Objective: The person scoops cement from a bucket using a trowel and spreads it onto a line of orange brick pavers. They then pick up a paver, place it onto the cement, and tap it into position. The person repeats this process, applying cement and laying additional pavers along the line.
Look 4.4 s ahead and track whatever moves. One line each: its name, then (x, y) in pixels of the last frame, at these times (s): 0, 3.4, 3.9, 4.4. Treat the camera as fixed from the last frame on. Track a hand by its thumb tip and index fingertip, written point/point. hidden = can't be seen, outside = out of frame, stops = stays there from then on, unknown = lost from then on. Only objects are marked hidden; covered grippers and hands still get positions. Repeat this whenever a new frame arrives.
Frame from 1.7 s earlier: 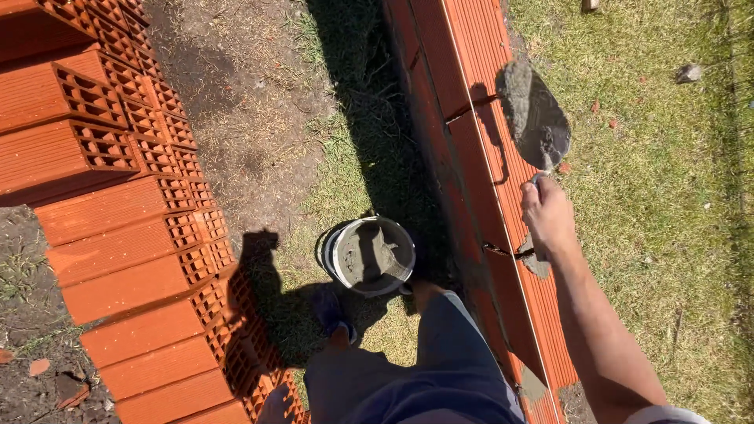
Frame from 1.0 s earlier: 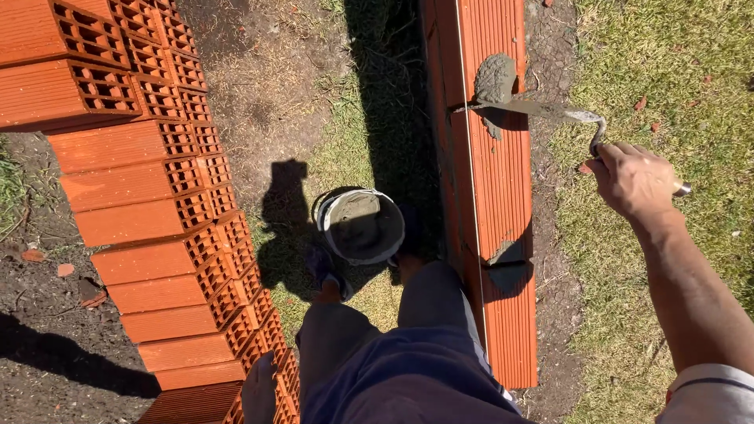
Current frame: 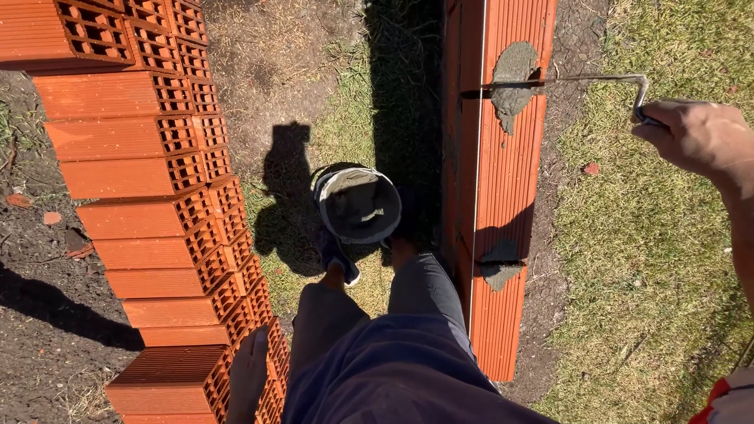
metal trowel with wooden handle: (577, 79) (523, 185) (564, 120) (595, 65)
right hand: (638, 131)/(639, 124) (492, 228)/(500, 243) (590, 185)/(596, 173) (627, 130)/(628, 109)

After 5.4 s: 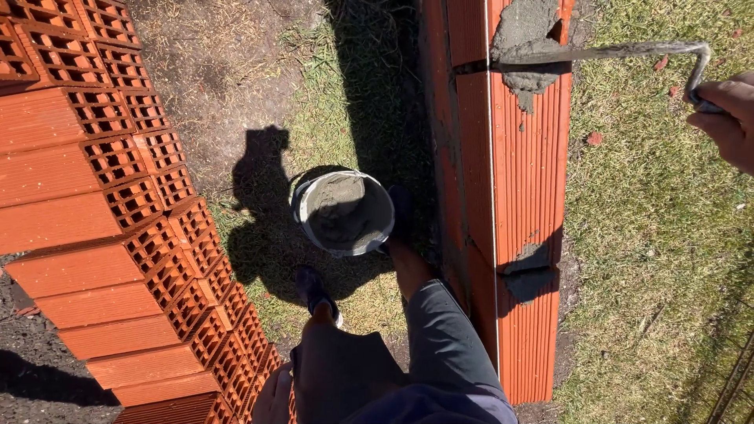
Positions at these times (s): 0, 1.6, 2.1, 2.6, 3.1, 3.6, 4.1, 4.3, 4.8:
metal trowel with wooden handle: (630, 51) hidden (383, 230) (377, 224) (386, 231) (368, 282) (377, 338) (362, 396) (336, 411)
gray cement bucket: (345, 212) (345, 212) (345, 212) (353, 218) (356, 244) (331, 278) (329, 378) (337, 394) outside
left hand: (284, 373)/(294, 366) (282, 372)/(293, 362) (288, 244)/(280, 232) (317, 230)/(321, 222) (323, 252)/(331, 238) (309, 301)/(307, 302) (304, 412)/(301, 411) outside outside

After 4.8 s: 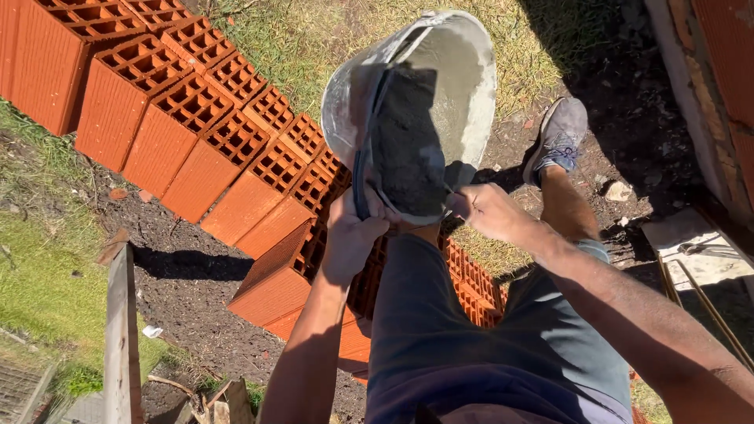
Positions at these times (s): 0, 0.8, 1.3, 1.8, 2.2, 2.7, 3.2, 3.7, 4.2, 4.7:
metal trowel with wooden handle: (426, 171) outside outside outside (523, 78) (516, 81) outside outside outside outside
gray cement bucket: (415, 115) (540, 39) (478, 37) (497, 32) (507, 35) (501, 39) (477, 41) stops
left hand: (390, 216)/(384, 214) (476, 122)/(468, 120) (417, 94)/(398, 68) (462, 101)/(445, 68) (461, 84)/(450, 72) (433, 84)/(424, 77) (452, 142)/(439, 130) (484, 230)/(470, 213) (457, 275)/(451, 261) (450, 287)/(444, 273)
right hand: (452, 198)/(463, 222) outside outside (584, 40)/(585, 51) (528, 120)/(543, 128) (525, 118)/(537, 129) outside outside outside outside

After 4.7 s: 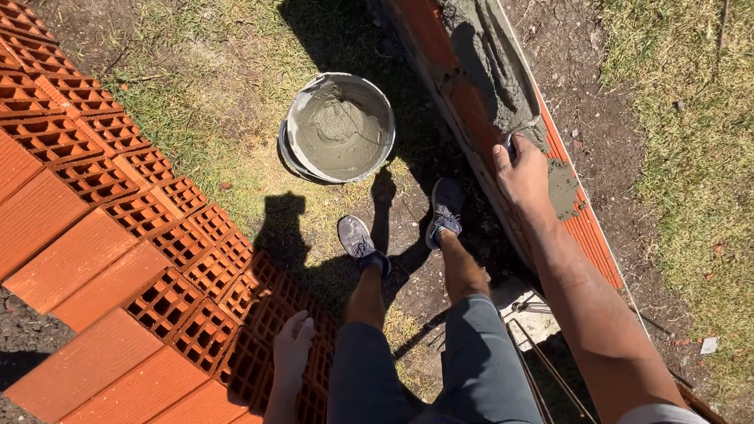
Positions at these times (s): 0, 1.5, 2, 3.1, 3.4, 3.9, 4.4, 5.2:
metal trowel with wooden handle: (509, 94) (575, 107) (658, 127) (649, 149) outside (371, 122) (348, 150) (436, 156)
left hand: (309, 319)/(307, 312) (382, 352)/(373, 344) (387, 357)/(381, 347) (394, 313)/(385, 303) (373, 296)/(365, 287) (325, 300)/(324, 289) (299, 296)/(303, 288) (332, 290)/(332, 279)
right hand: (496, 150)/(509, 162) (627, 162)/(631, 168) (687, 203)/(693, 213) (687, 185)/(678, 190) outside/(724, 248) (389, 148)/(403, 159) (351, 174)/(362, 180) (470, 211)/(462, 224)

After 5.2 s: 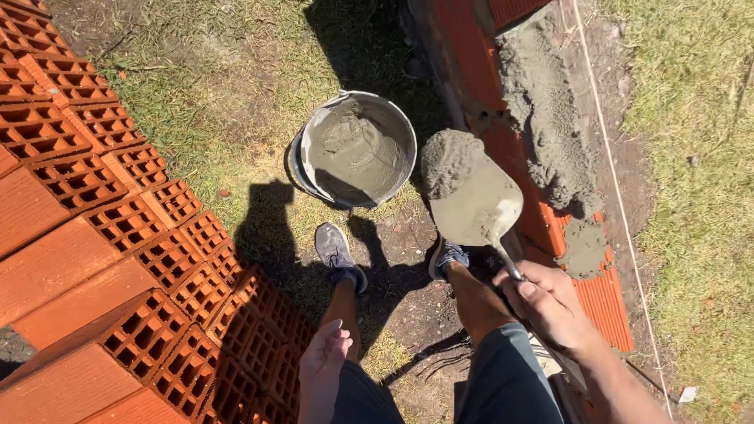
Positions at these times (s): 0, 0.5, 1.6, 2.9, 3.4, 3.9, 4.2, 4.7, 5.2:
metal trowel with wooden handle: (481, 210) (625, 74) (521, 81) (474, 118) (525, 253) (593, 342) (627, 153) (578, 150) (749, 239)
left hand: (341, 338)/(340, 321) (398, 352)/(389, 332) (338, 368)/(336, 347) (308, 361)/(302, 346) (334, 345)/(326, 328) (344, 341)/(340, 317) (323, 344)/(316, 323) (379, 348)/(367, 326) (380, 333)/(364, 311)
right hand: (517, 280)/(503, 289) (644, 161)/(636, 172) (544, 141)/(546, 157) (451, 159)/(440, 175) (511, 294)/(502, 311) outside (704, 215)/(685, 223) (645, 167)/(633, 185) outside

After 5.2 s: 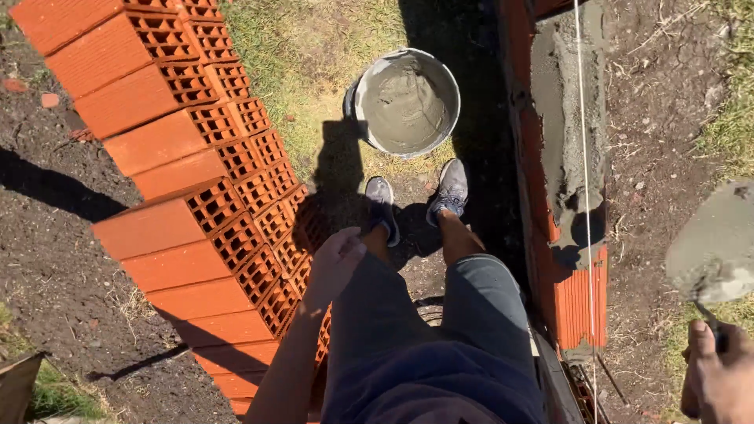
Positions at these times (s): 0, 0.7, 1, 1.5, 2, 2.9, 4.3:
metal trowel with wooden handle: (713, 259) (429, 119) (405, 125) stops
orange hollow brick: (165, 224) (165, 224) (165, 224) (138, 212) (174, 175) outside (637, 121)
left hand: (361, 247)/(356, 232) (192, 294)/(190, 284) (64, 252)/(71, 262) (43, 224)/(76, 224) outside/(74, 194) outside outside
right hand: (691, 314)/(691, 338) (435, 126)/(440, 141) (289, 149)/(301, 162) (172, 173)/(181, 178) (294, 105)/(289, 110) outside (704, 204)/(656, 185)

